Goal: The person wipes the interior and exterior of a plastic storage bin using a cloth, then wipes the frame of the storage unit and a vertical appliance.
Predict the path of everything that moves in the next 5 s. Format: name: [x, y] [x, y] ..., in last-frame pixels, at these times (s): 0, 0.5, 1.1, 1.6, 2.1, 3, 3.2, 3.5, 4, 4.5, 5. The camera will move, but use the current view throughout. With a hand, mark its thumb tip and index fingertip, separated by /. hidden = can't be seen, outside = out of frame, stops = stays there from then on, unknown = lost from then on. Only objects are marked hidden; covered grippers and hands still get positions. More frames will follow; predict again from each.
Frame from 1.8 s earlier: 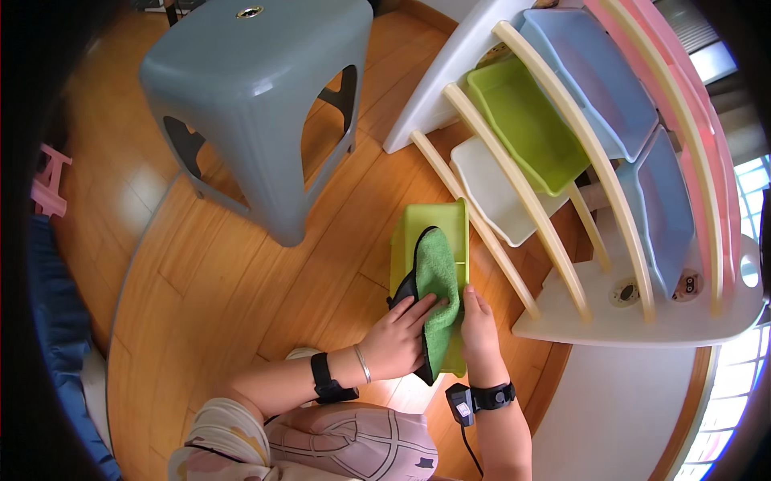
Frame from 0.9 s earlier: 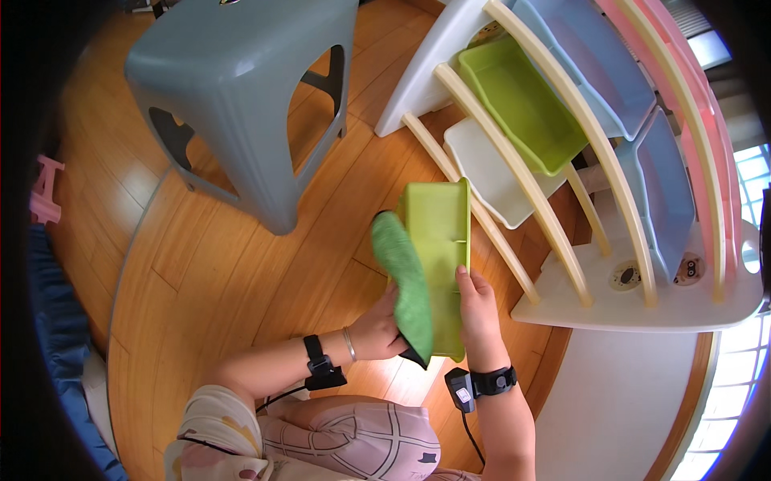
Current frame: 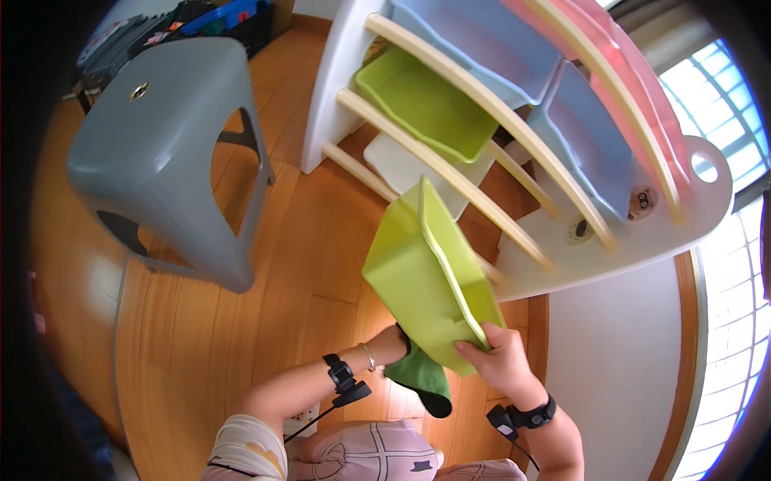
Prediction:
green plastic bin: [431, 277] [540, 218] [511, 184] stops
green cloth with black trim: [418, 375] [371, 265] [353, 256] [337, 259] [320, 155] [394, 214] [338, 176] [326, 170] [323, 159] [331, 158] [320, 145]
white plastic bin: [416, 172] [416, 172] [416, 172] [416, 172] [416, 177] [441, 200] stops
left hand: [410, 338]/[419, 332] [364, 248]/[375, 249] [351, 245]/[355, 248] [339, 257]/[341, 258] [326, 156]/[328, 153] [393, 222]/[398, 203] [335, 181]/[340, 163] [310, 166]/[319, 155] [307, 162]/[318, 149] [332, 138]/[336, 122] [314, 147]/[323, 131]
right hand: [460, 344]/[468, 341] [532, 266]/[544, 268] [471, 226]/[477, 208] [418, 237]/[429, 215] [418, 232]/[427, 222] [418, 249]/[431, 224] stops

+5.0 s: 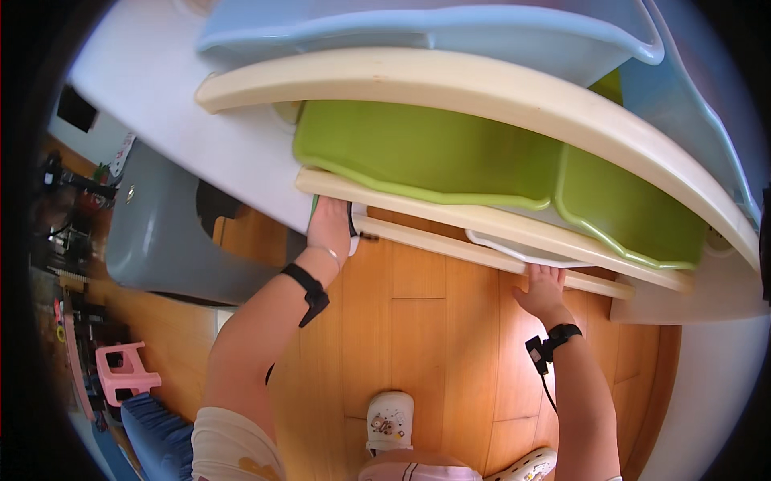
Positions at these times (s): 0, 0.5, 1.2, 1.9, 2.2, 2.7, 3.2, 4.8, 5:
green cloth with black trim: [345, 219] [272, 154] [324, 217] [414, 238] [431, 239] [449, 244] [533, 275] [619, 299] [631, 307]
left hand: [338, 226]/[340, 197] [282, 188]/[269, 140] [327, 237]/[327, 209] [439, 257]/[453, 232] [422, 246]/[425, 224] [443, 243]/[447, 234] [540, 294]/[548, 275] [510, 297]/[524, 272] [516, 306]/[530, 275]
right hand: [514, 293]/[533, 254] [514, 290]/[529, 252] [508, 293]/[527, 251] [516, 297]/[537, 257] [512, 295]/[531, 254] [559, 288]/[563, 280] [548, 304]/[547, 276] [606, 314]/[633, 290] [622, 319]/[643, 299]

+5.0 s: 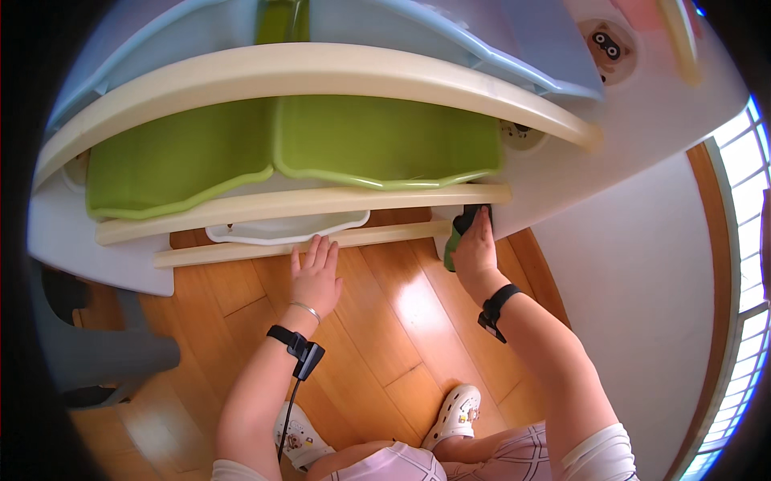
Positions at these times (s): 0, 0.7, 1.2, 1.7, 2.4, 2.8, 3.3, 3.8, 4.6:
green cloth with black trim: [464, 231] [434, 234] [497, 211] [513, 184] [548, 170] [498, 187] [383, 250] [235, 315] [211, 324]
white plastic bin: [288, 227] [288, 227] [288, 227] [288, 227] [288, 227] [288, 227] [288, 227] [288, 227] [310, 291]
left hand: [339, 280]/[338, 246] [318, 287]/[322, 251] [337, 277]/[334, 240] [341, 285]/[345, 247] [358, 235]/[377, 193] [342, 256]/[359, 215] [300, 308]/[292, 270] [230, 300]/[227, 295] [230, 341]/[212, 325]
right hand: [459, 245]/[473, 219] [444, 230]/[442, 210] [500, 233]/[500, 207] [510, 212]/[520, 179] [543, 196]/[557, 162] [490, 221]/[500, 190] [390, 260]/[389, 245] [303, 252]/[297, 214] [357, 335]/[362, 330]

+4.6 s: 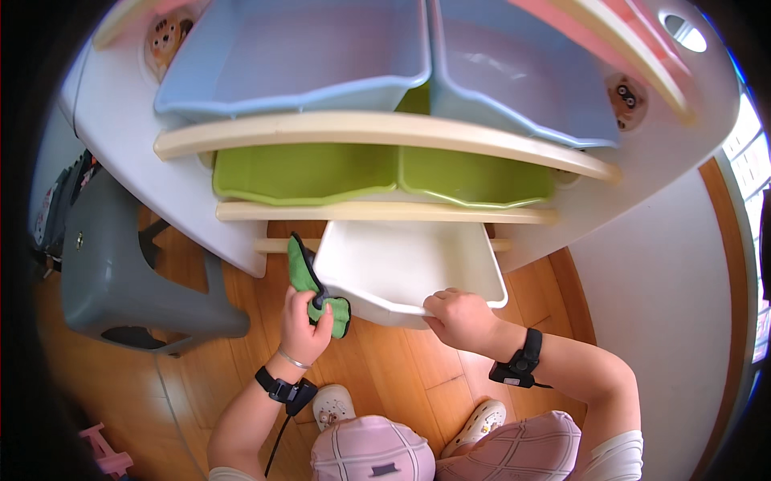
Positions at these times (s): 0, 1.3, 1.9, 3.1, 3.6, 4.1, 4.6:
green cloth with black trim: [314, 290] [530, 301] [524, 294] [518, 268] [547, 327] [533, 357] [516, 350]
white plastic bin: [410, 269] [541, 312] [543, 316] [527, 311] [558, 330] [544, 307] [536, 310]
left hand: [327, 306]/[315, 290] [522, 344]/[528, 311] [516, 330]/[522, 292] [520, 276]/[522, 246] [537, 317]/[546, 292] [532, 381]/[554, 361] [517, 374]/[537, 356]
right hand: [431, 317]/[436, 314] [542, 307]/[520, 307] [543, 307]/[514, 309] [562, 328]/[550, 348] [599, 309]/[592, 330] [576, 313]/[568, 330] [568, 325]/[560, 343]

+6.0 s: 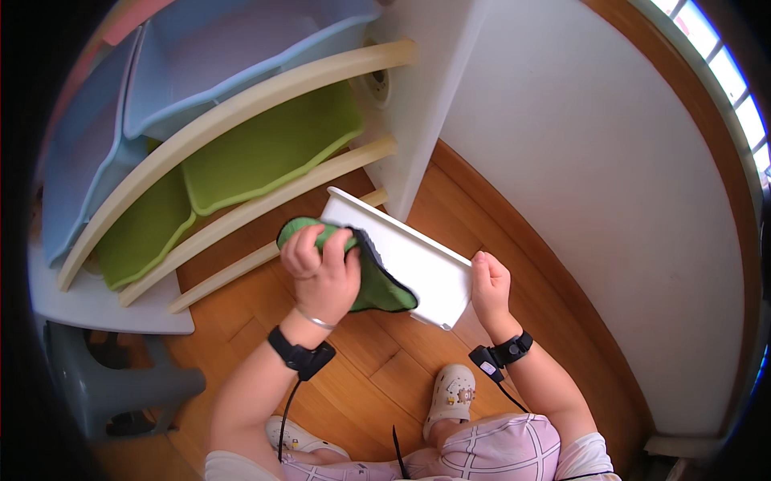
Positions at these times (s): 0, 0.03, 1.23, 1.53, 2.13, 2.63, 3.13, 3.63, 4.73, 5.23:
green cloth with black trim: [352, 265] [347, 260] [355, 275] [335, 285] [347, 269] [390, 290] [326, 253] [338, 254] [361, 303] [412, 320]
white plastic bin: [392, 262] [393, 262] [407, 299] [375, 281] [396, 265] [373, 266] [383, 264] [382, 266] [419, 296] [414, 302]
left hand: [356, 251]/[347, 236] [353, 246]/[345, 228] [345, 240]/[344, 237] [352, 271]/[352, 231] [382, 271]/[362, 236] [445, 316]/[440, 270] [346, 253]/[335, 222] [312, 230]/[311, 228] [372, 299]/[355, 272] [450, 353]/[452, 310]
right hand: [476, 254]/[476, 277] [476, 254]/[477, 277] [343, 215]/[368, 234] [410, 208]/[421, 246] [489, 244]/[475, 272] [467, 261]/[465, 285] [475, 275]/[457, 287] [437, 267]/[436, 256] [479, 284]/[461, 292] [485, 291]/[466, 297]

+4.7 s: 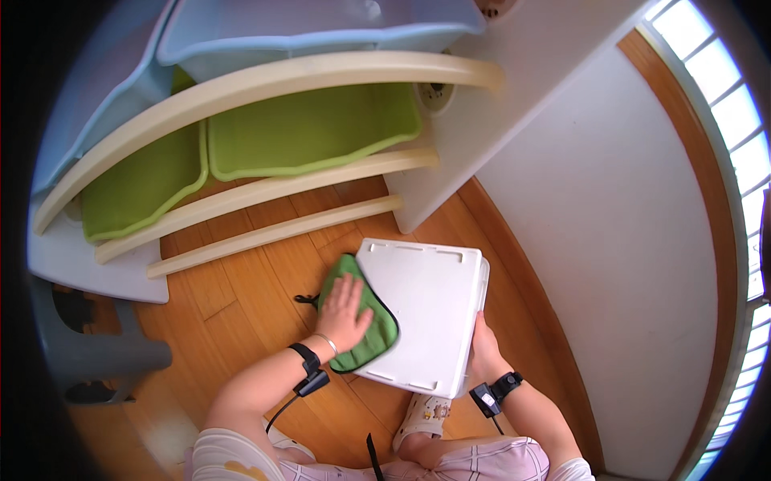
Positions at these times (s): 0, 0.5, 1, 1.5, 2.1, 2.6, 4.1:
green cloth with black trim: [357, 313] [411, 339] [381, 297] [376, 289] [398, 277] [433, 278] [330, 265]
white plastic bin: [416, 315] [408, 319] [411, 321] [409, 320] [411, 312] [399, 310] [396, 311]
left hand: [370, 310]/[356, 279] [443, 377]/[452, 336] [400, 288]/[380, 259] [391, 277]/[373, 249] [426, 275]/[415, 231] [479, 271]/[475, 244] [322, 235]/[329, 233]
right hand: [478, 314]/[458, 318] [480, 321]/[459, 323] [480, 314]/[458, 320] [479, 312]/[458, 320] [484, 305]/[462, 310] [484, 307]/[466, 311] [451, 346]/[470, 346]

